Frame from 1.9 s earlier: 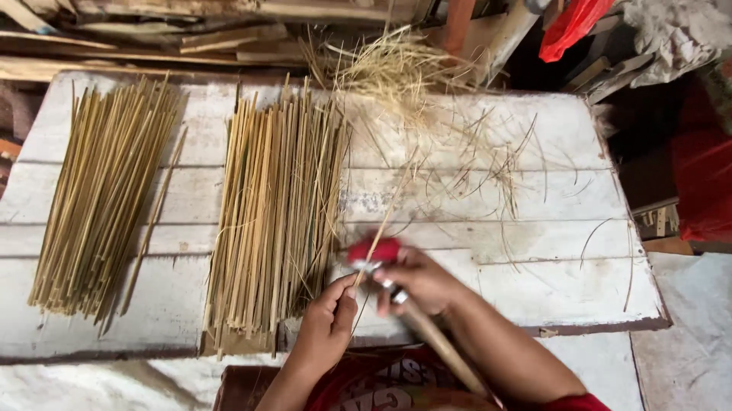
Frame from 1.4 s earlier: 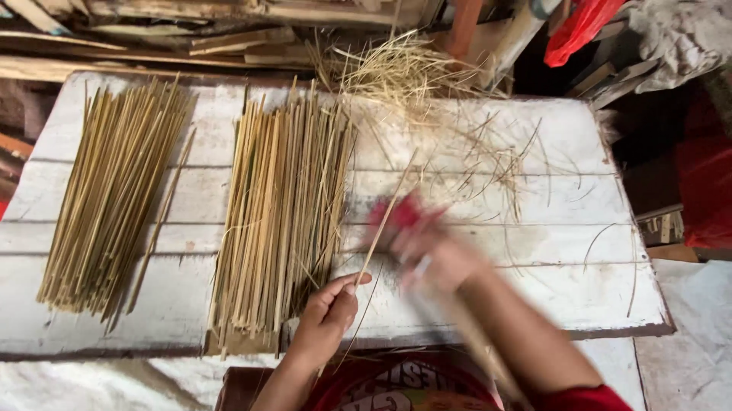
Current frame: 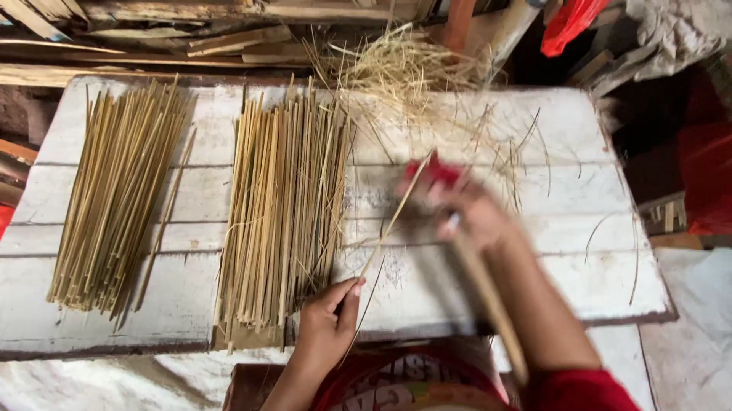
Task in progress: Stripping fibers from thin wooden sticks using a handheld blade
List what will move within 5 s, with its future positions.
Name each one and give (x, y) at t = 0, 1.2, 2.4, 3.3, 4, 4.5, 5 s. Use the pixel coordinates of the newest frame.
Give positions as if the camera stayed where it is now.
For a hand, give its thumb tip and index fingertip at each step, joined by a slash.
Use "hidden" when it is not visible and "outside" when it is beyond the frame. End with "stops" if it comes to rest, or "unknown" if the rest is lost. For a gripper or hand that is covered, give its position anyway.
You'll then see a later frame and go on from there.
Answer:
knife with long wooden handle: (474, 267) (467, 274) (433, 314) (472, 296) (468, 293) (481, 297) (458, 309)
thin bamboo stick: (380, 242) (385, 242) (359, 289) (289, 176) (359, 242) (390, 255) (388, 260)
left hand: (357, 294)/(364, 277) (364, 295)/(364, 280) (368, 276)/(378, 266) (291, 184)/(310, 170) (343, 256)/(344, 249) (368, 283)/(372, 261) (371, 282)/(374, 273)
right hand: (430, 191)/(409, 174) (423, 202)/(416, 193) (389, 270)/(368, 246) (448, 234)/(434, 216) (446, 221)/(415, 212) (454, 224)/(430, 214) (418, 243)/(420, 234)

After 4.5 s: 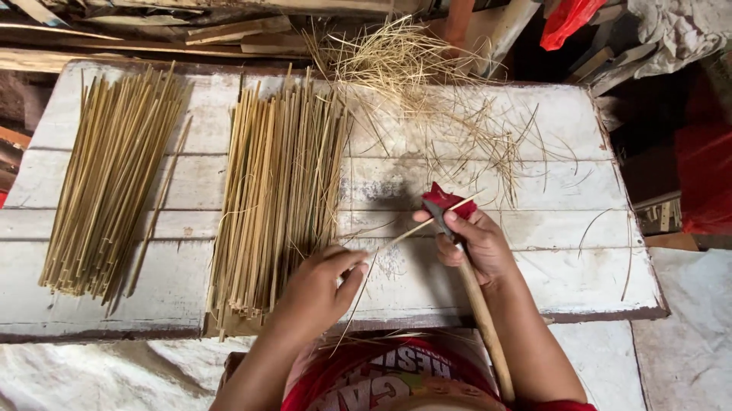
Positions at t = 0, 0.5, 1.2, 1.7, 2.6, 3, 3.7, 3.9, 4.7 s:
knife with long wooden handle: (472, 291) (450, 303) (468, 287) (454, 292) (467, 265) (469, 234) (472, 230) (447, 270) (482, 234)
thin bamboo stick: (383, 248) (381, 253) (368, 255) (375, 247) (366, 243) (375, 236) (372, 240) (360, 226) (373, 240)
left hand: (361, 274)/(365, 254) (364, 274)/(367, 266) (355, 279)/(359, 287) (357, 276)/(361, 284) (355, 270)/(363, 258) (356, 271)/(364, 261) (350, 278)/(360, 275) (354, 253)/(358, 246) (353, 281)/(356, 278)
right hand: (447, 218)/(425, 208) (412, 236)/(414, 228) (409, 210)/(404, 207) (419, 232)/(420, 229) (429, 195)/(427, 196) (426, 164)/(426, 162) (431, 155)/(411, 142) (405, 213)/(392, 198) (441, 159)/(419, 142)

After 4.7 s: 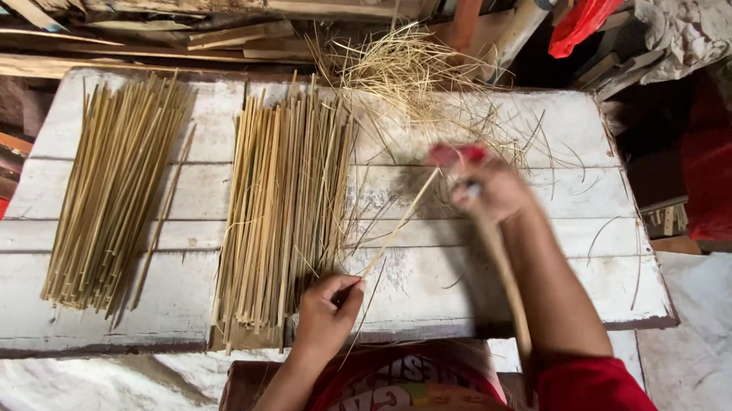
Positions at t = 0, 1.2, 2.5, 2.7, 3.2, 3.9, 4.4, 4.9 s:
knife with long wooden handle: (494, 244) (493, 259) (480, 270) (433, 305) (442, 296) (485, 280) (466, 306) (476, 295)
thin bamboo stick: (381, 249) (377, 245) (342, 283) (341, 288) (333, 290) (337, 288) (317, 231) (374, 255)
left hand: (362, 291)/(365, 288) (354, 277)/(355, 277) (358, 275)/(360, 271) (357, 273)/(359, 263) (354, 270)/(357, 267) (357, 276)/(356, 277) (340, 224)/(340, 219) (343, 291)/(347, 281)
right hand: (452, 168)/(428, 151) (457, 183)/(447, 163) (444, 191)/(423, 171) (383, 257)/(364, 230) (401, 234)/(387, 213) (459, 202)/(442, 183) (457, 204)/(415, 217) (437, 220)/(422, 211)

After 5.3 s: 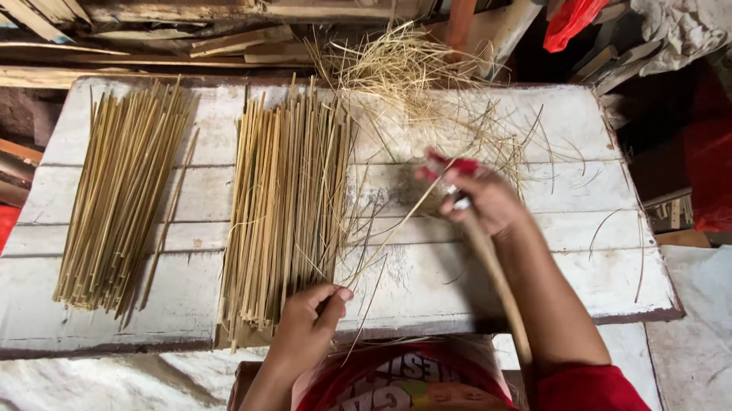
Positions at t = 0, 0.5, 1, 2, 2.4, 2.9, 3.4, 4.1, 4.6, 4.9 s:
knife with long wooden handle: (484, 248) (479, 260) (463, 280) (440, 310) (482, 280) (480, 275) (482, 269) (327, 224) (368, 255) (423, 291)
thin bamboo stick: (385, 240) (387, 245) (377, 252) (347, 294) (330, 305) (321, 309) (302, 316) (163, 224) hidden hidden
left hand: (346, 297)/(355, 302) (342, 304)/(351, 314) (344, 298)/(355, 290) (357, 289)/(367, 276) (347, 293)/(353, 283) (337, 301)/(340, 291) (332, 303)/(330, 301) (164, 246)/(169, 252) (167, 227)/(152, 227) (296, 258)/(276, 259)
right hand: (447, 170)/(423, 159) (434, 186)/(422, 187) (414, 221)/(392, 206) (389, 262)/(366, 238) (456, 200)/(442, 185) (445, 200)/(434, 189) (454, 192)/(440, 170) (244, 163)/(237, 152) (300, 198)/(284, 181) (385, 233)/(369, 220)

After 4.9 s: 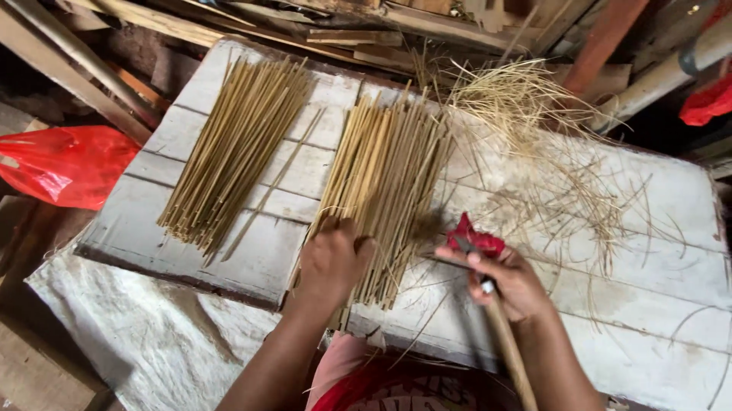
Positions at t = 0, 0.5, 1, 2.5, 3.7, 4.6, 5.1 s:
knife with long wooden handle: (500, 324) (509, 356) (511, 363) (542, 344) (592, 306) (550, 342) (621, 310)
thin bamboo stick: hidden hidden hidden (472, 257) (483, 237) (501, 246) (487, 256)
left hand: (374, 252)/(356, 247) (369, 251)/(366, 249) (367, 253)/(357, 249) (436, 287)/(439, 278) (423, 294)/(429, 281) (434, 299)/(436, 289) (418, 304)/(427, 294)
right hand: (474, 256)/(459, 238) (479, 291)/(469, 273) (479, 295)/(473, 277) (519, 264)/(505, 236) (593, 194)/(576, 183) (503, 278)/(509, 280) (622, 217)/(596, 195)

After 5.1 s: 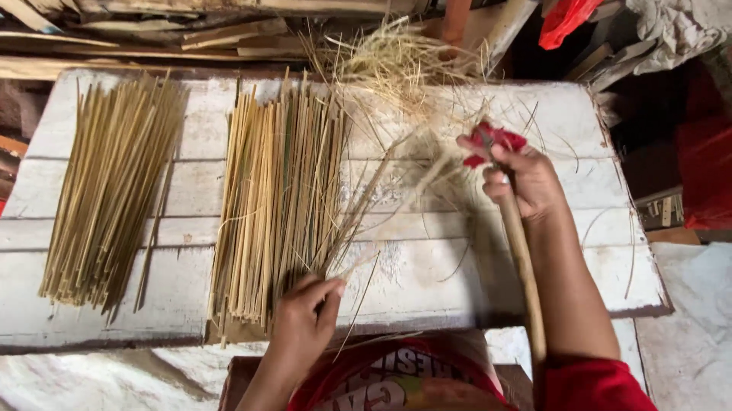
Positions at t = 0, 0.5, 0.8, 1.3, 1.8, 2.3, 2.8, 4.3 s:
knife with long wooden handle: (517, 237) (496, 232) (421, 312) (468, 269) (517, 224) (496, 246) (467, 263) (435, 287)
thin bamboo stick: (389, 226) (390, 218) (382, 217) (377, 212) (380, 215) (392, 222) (390, 217) (387, 215)
left hand: (335, 293)/(343, 281) (341, 287)/(349, 278) (346, 280)/(359, 279) (340, 279)/(344, 271) (329, 292)/(334, 283) (335, 299)/(338, 290) (333, 282)/(333, 277) (334, 273)/(330, 265)
right hand: (493, 153)/(475, 138) (461, 139)/(436, 126) (364, 269)/(351, 264) (427, 196)/(418, 187) (508, 120)/(485, 92) (455, 164)/(427, 142) (416, 193)/(394, 189) (388, 227)/(378, 215)

